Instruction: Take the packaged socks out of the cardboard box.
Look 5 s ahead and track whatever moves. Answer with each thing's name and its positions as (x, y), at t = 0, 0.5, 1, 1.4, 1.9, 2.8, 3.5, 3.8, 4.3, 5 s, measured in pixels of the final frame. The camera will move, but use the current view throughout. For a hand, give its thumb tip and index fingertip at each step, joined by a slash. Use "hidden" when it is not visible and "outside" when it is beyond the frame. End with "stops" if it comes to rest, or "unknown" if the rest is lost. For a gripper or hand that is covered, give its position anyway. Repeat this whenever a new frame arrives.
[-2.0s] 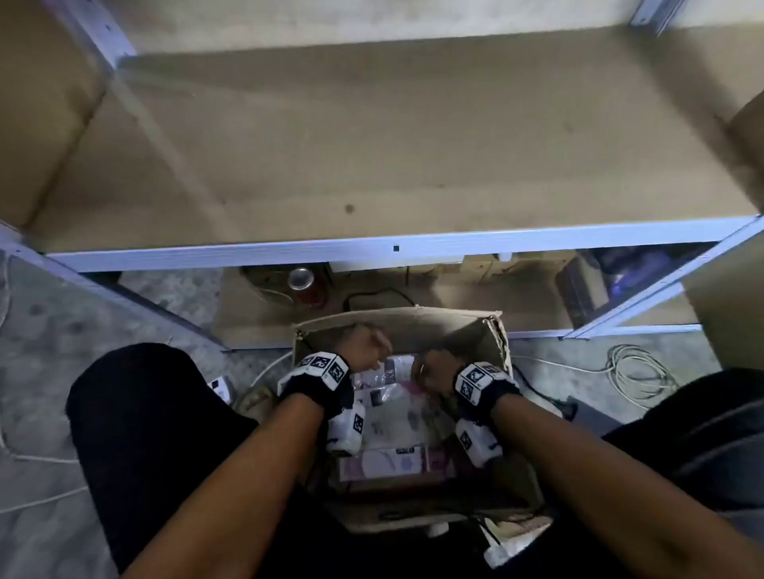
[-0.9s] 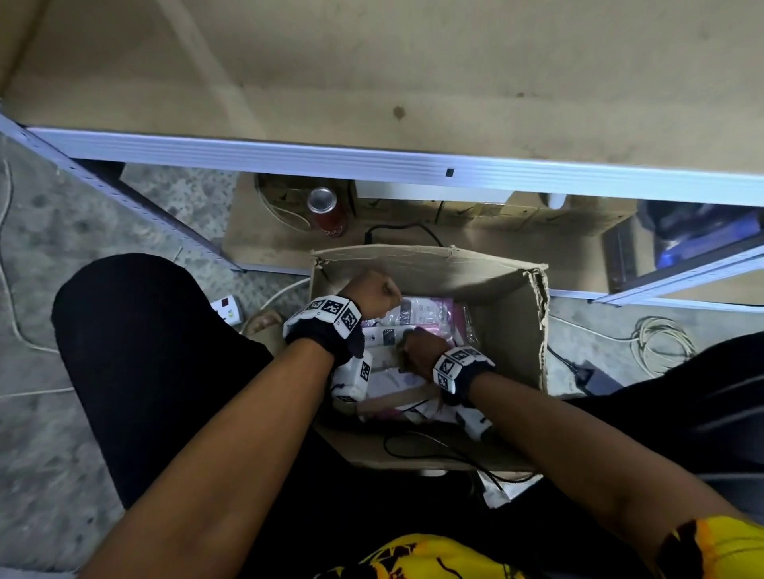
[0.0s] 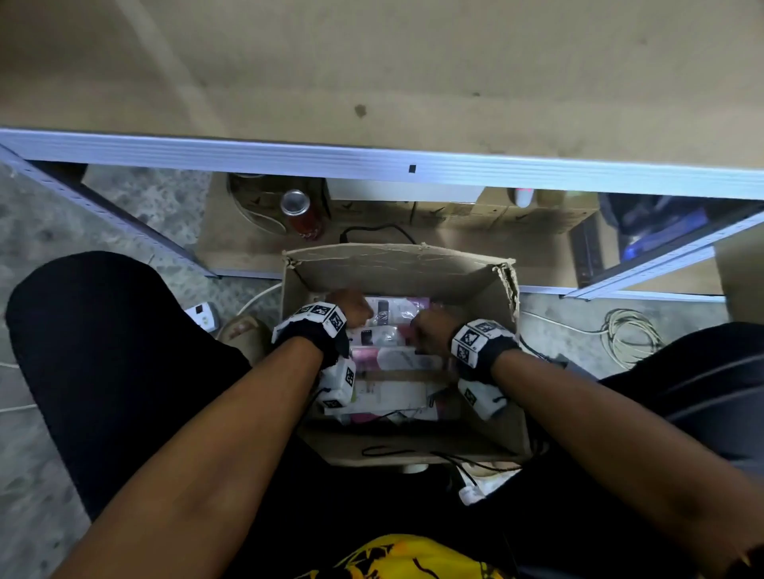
beige sock pack with pink label: (400, 362) (424, 308) (426, 306) (426, 306) (424, 307) (421, 308) (416, 315) (491, 258) (543, 136) outside
cream sock pack with green label: (388, 395) (388, 395) (388, 395) (388, 395) (394, 407) (396, 397) (405, 375) (410, 331) (297, 114) outside
left hand: (367, 312)/(363, 319) (363, 335)/(362, 335) (368, 370)/(375, 351) (369, 375)/(375, 357) (377, 378)/(380, 367) (381, 388)/(383, 373) (405, 358)/(406, 350) (405, 301)/(403, 294) (248, 77)/(256, 75) outside
right hand: (416, 344)/(416, 343) (451, 297)/(443, 302) (452, 294)/(445, 305) (451, 296)/(446, 307) (449, 295)/(443, 307) (455, 296)/(444, 306) (458, 289)/(449, 296) (536, 238)/(537, 229) (592, 122)/(604, 115) outside/(354, 2)

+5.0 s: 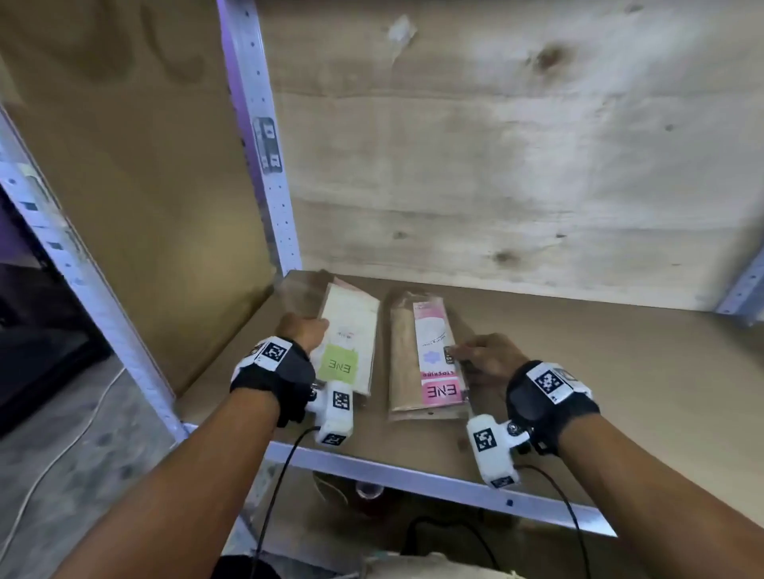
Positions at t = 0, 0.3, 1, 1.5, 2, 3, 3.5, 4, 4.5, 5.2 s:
beige sock pack with pink label: (426, 355) (385, 327) (366, 336) stops
cream sock pack with green label: (346, 338) (330, 312) (323, 306) (311, 338) stops
left hand: (329, 323)/(321, 328) (306, 301)/(292, 294) (322, 295)/(320, 296) (443, 525)/(447, 544) outside outside outside outside outside outside
right hand: (448, 354)/(452, 358) (406, 326)/(414, 327) (418, 329)/(419, 334) outside outside outside outside outside outside outside

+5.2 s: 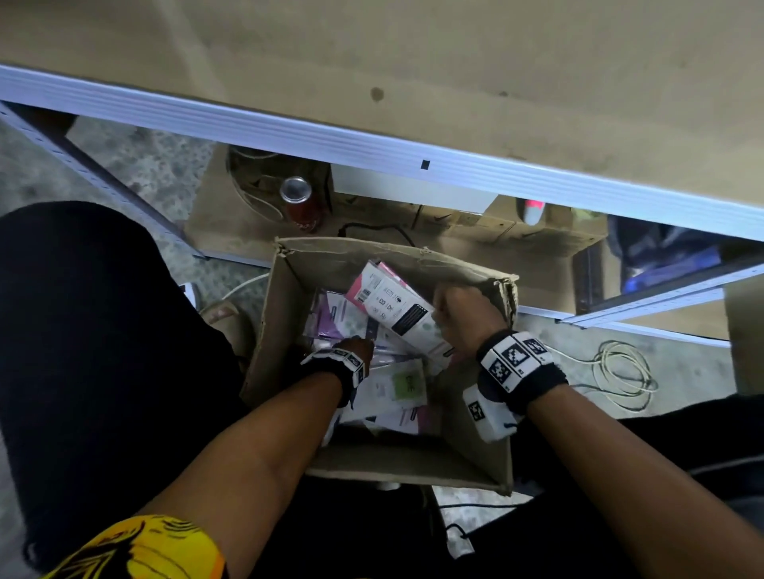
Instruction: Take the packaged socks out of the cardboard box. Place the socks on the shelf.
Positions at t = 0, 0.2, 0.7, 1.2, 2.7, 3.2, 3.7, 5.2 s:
pink and white sock packs: (403, 315) (406, 314) (412, 306) (412, 307) (569, 264) outside outside outside
second cream sock pack with green label: (384, 389) (386, 395) (391, 345) (383, 340) (387, 249) outside outside outside
left hand: (360, 363)/(364, 349) (359, 373)/(360, 358) (367, 318)/(370, 308) (361, 313)/(363, 305) (346, 207)/(340, 193) outside outside (325, 195)/(313, 221)
right hand: (437, 314)/(439, 314) (438, 315)/(441, 315) (441, 305)/(444, 304) (442, 306)/(443, 305) (593, 213)/(594, 203) outside outside (440, 264)/(441, 276)

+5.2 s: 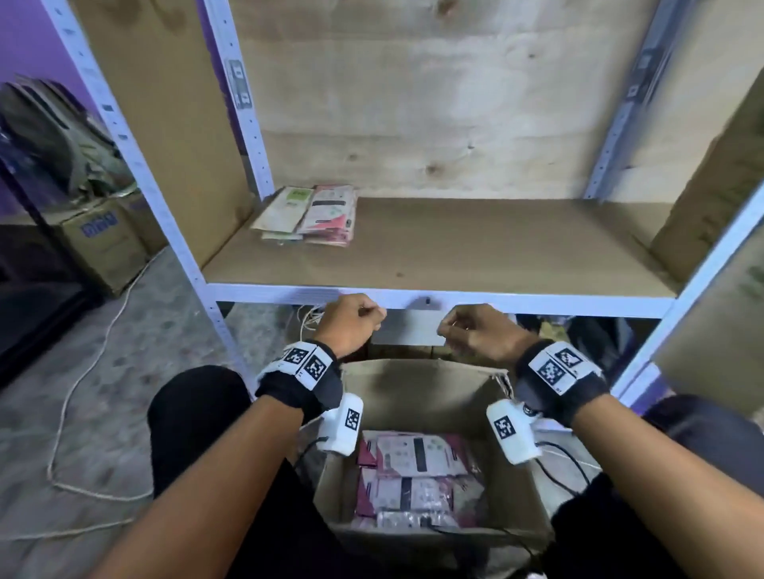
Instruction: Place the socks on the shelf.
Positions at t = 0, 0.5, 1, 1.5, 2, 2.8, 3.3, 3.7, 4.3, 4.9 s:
pink and white sock packs with black stripe: (414, 455) (414, 455) (414, 455) (414, 455) (402, 442) (408, 445) (401, 447) (401, 447) (415, 461) (416, 468)
pink and white sock packs in clear wrap: (406, 493) (406, 493) (406, 493) (406, 493) (406, 493) (422, 511) (419, 508) (427, 499) (421, 495) (419, 492)
left hand: (383, 312)/(378, 324) (409, 397)/(404, 409) (391, 426)/(385, 435) (378, 427)/(375, 439) (382, 422)/(381, 435) (396, 434)/(392, 446) (400, 471)/(402, 469) (399, 469)/(403, 470) (404, 438)/(406, 441) (395, 449)/(401, 449)
right hand: (443, 332)/(445, 337) (448, 405)/(441, 409) (425, 425)/(429, 429) (421, 441)/(417, 429) (428, 451)/(424, 455) (428, 505)/(424, 499) (443, 530)/(438, 519) (447, 528)/(444, 518) (447, 529)/(444, 518) (448, 521)/(445, 519)

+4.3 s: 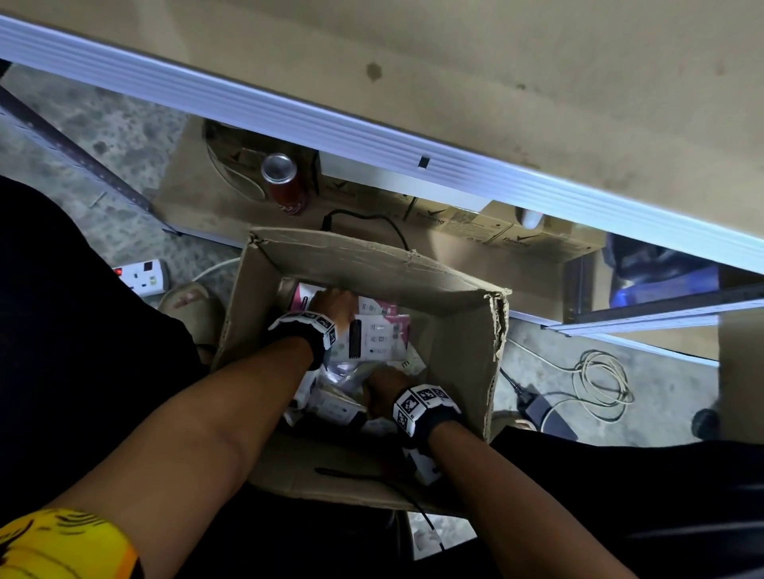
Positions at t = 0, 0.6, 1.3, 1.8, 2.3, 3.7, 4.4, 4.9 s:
pink and white sock packs with black stripe: (356, 333) (355, 338) (359, 344) (372, 327) (414, 288) outside outside outside
pink and white sock packs in clear wrap: (346, 400) (345, 399) (347, 395) (365, 379) (406, 383) outside outside outside
left hand: (347, 311)/(349, 311) (333, 319)/(341, 317) (340, 324)/(348, 326) (352, 298)/(360, 309) (406, 205)/(417, 192) outside outside outside
right hand: (371, 415)/(372, 398) (374, 408)/(373, 402) (371, 388)/(373, 374) (403, 365)/(399, 359) (469, 334)/(465, 309) outside outside outside

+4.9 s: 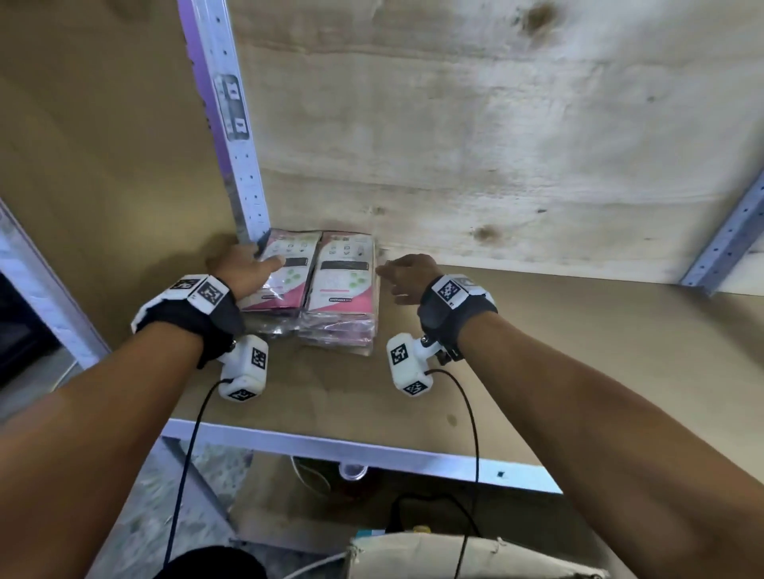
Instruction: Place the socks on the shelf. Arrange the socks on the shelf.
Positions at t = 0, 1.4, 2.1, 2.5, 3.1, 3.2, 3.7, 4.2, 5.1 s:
pink and white sock packs with black stripe: (282, 272) (317, 406) (317, 406) hidden hidden hidden hidden hidden hidden
left hand: (283, 256)/(266, 256) outside outside outside outside outside outside outside outside
right hand: (374, 269)/(382, 276) outside outside outside outside outside outside outside outside

